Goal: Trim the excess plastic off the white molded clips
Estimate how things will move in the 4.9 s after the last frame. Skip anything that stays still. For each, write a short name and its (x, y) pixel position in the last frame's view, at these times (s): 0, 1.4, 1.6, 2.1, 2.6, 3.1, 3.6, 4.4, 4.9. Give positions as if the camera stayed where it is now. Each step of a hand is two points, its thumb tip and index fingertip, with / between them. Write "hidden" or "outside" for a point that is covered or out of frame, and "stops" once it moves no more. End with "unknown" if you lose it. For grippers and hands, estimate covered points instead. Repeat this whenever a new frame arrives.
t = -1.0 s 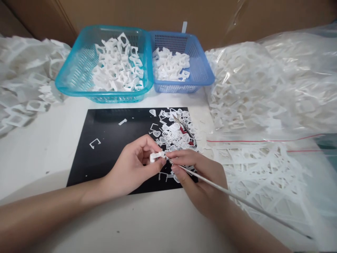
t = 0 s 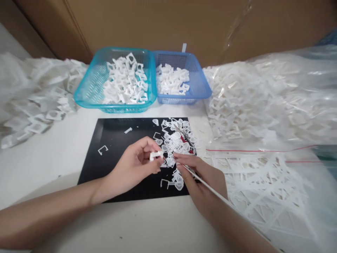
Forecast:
long white-handled trimming knife: (221, 197) (237, 182) (244, 193) (228, 202) (223, 207) (225, 206) (228, 208) (226, 211) (216, 214)
white molded plastic clip: hidden hidden (114, 152) (164, 161) (160, 174) (159, 177) (159, 177) (163, 167) (164, 170)
right hand: (183, 165)/(176, 162) (204, 159)/(202, 156) (196, 162)/(194, 162) (180, 178)/(177, 178) (174, 195)/(171, 192) (175, 196)/(173, 195) (173, 189)/(168, 195) (183, 180)/(182, 180) (175, 180)/(172, 185)

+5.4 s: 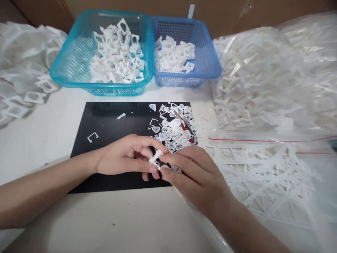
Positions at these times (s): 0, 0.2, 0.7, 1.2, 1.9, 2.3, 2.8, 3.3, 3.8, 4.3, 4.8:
long white-handled trimming knife: (200, 219) (210, 223) (217, 216) (201, 216) (214, 213) (253, 198) (224, 210) (215, 214) (231, 189) (222, 199) (206, 217)
white molded plastic clip: (156, 158) (158, 162) (157, 156) (156, 154) (160, 152) (160, 157) (158, 160) (158, 161) (161, 158) stops
left hand: (156, 169)/(169, 157) (156, 172)/(168, 158) (157, 166)/(169, 152) (155, 165)/(170, 150) (155, 162)/(170, 148) (155, 167)/(175, 147) (155, 165)/(171, 153) (158, 166)/(174, 158) (161, 160)/(176, 148) (158, 160)/(172, 141) (159, 158)/(170, 144)
right hand: (165, 171)/(164, 176) (175, 167)/(168, 174) (169, 171)/(167, 178) (166, 171)/(162, 174) (187, 154)/(176, 155) (198, 145)/(195, 144) (170, 169)/(168, 177) (166, 165)/(160, 171) (169, 160)/(164, 163) (170, 161)/(162, 163) (175, 158)/(165, 150)

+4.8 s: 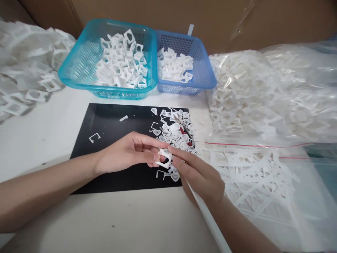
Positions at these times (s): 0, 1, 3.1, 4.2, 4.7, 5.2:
long white-handled trimming knife: (205, 212) (281, 180) hidden (220, 185) (233, 194) (216, 198)
white molded plastic clip: (164, 158) (154, 150) hidden hidden hidden hidden
white molded plastic clip: hidden hidden hidden (155, 154) (154, 158) (154, 163)
left hand: (161, 159)/(171, 146) (158, 148)/(161, 150) (37, 77)/(27, 76) (158, 154)/(162, 148) (157, 146)/(166, 153) (156, 151)/(165, 158)
right hand: (176, 159)/(167, 151) (222, 143)/(224, 132) unknown

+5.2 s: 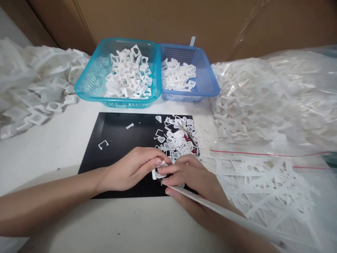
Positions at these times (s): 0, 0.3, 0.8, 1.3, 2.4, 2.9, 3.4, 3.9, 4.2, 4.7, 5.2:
long white-handled trimming knife: (221, 210) (213, 214) (248, 195) (224, 210) (233, 209) (254, 189) (225, 180) (225, 180) (215, 174) (216, 174) (219, 177)
white molded plastic clip: (159, 171) (159, 169) (162, 166) (162, 170) (161, 170) (159, 165) stops
left hand: (161, 159)/(170, 166) (162, 161)/(170, 165) (162, 177)/(174, 160) (160, 183)/(173, 165) (162, 183)/(171, 165) (164, 174)/(168, 163) (165, 167)/(166, 172) stops
right hand: (168, 185)/(165, 188) (166, 183)/(162, 187) (197, 159)/(193, 157) (172, 184)/(169, 185) (194, 163)/(188, 156) (194, 154)/(192, 157) (180, 167)/(177, 170) (178, 166)/(175, 169) (178, 166)/(176, 172) (179, 164)/(177, 169) (181, 163)/(179, 169)

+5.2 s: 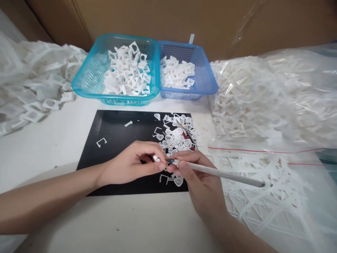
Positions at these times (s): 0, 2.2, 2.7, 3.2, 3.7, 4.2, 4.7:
long white-handled trimming knife: (217, 172) hidden (247, 203) (226, 204) (221, 209) (204, 225) (214, 229)
white molded plastic clip: hidden hidden (160, 158) (167, 157) (167, 161) (165, 157) (166, 162)
left hand: (165, 166)/(164, 170) (49, 106)/(44, 108) (157, 164)/(162, 152) (165, 163)/(170, 151) (166, 165)/(171, 157) (167, 166)/(167, 158) (170, 163)/(178, 156)

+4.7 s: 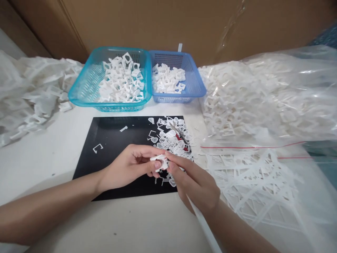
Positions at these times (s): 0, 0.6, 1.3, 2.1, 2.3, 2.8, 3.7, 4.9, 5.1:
long white-handled trimming knife: (203, 221) (236, 187) (211, 193) (223, 198) (230, 182) (205, 193) (201, 183) (201, 204) (218, 193)
white molded plastic clip: (160, 163) (155, 156) (158, 160) (161, 160) (160, 158) (161, 159) (158, 162) (156, 160) (156, 157)
left hand: (163, 164)/(170, 157) (159, 160)/(158, 157) (156, 166)/(163, 145) (161, 169)/(165, 158) (160, 165)/(165, 152) (160, 158)/(159, 155) (155, 157)/(154, 154) (164, 163)/(166, 153) (164, 162)/(168, 155)
right hand: (170, 170)/(159, 164) (187, 152)/(184, 152) (164, 174)/(163, 176) (180, 156)/(176, 158) (193, 146)/(190, 146) (169, 163)/(165, 164) (165, 162)/(160, 163) (169, 164)/(160, 161) (183, 153)/(177, 149)

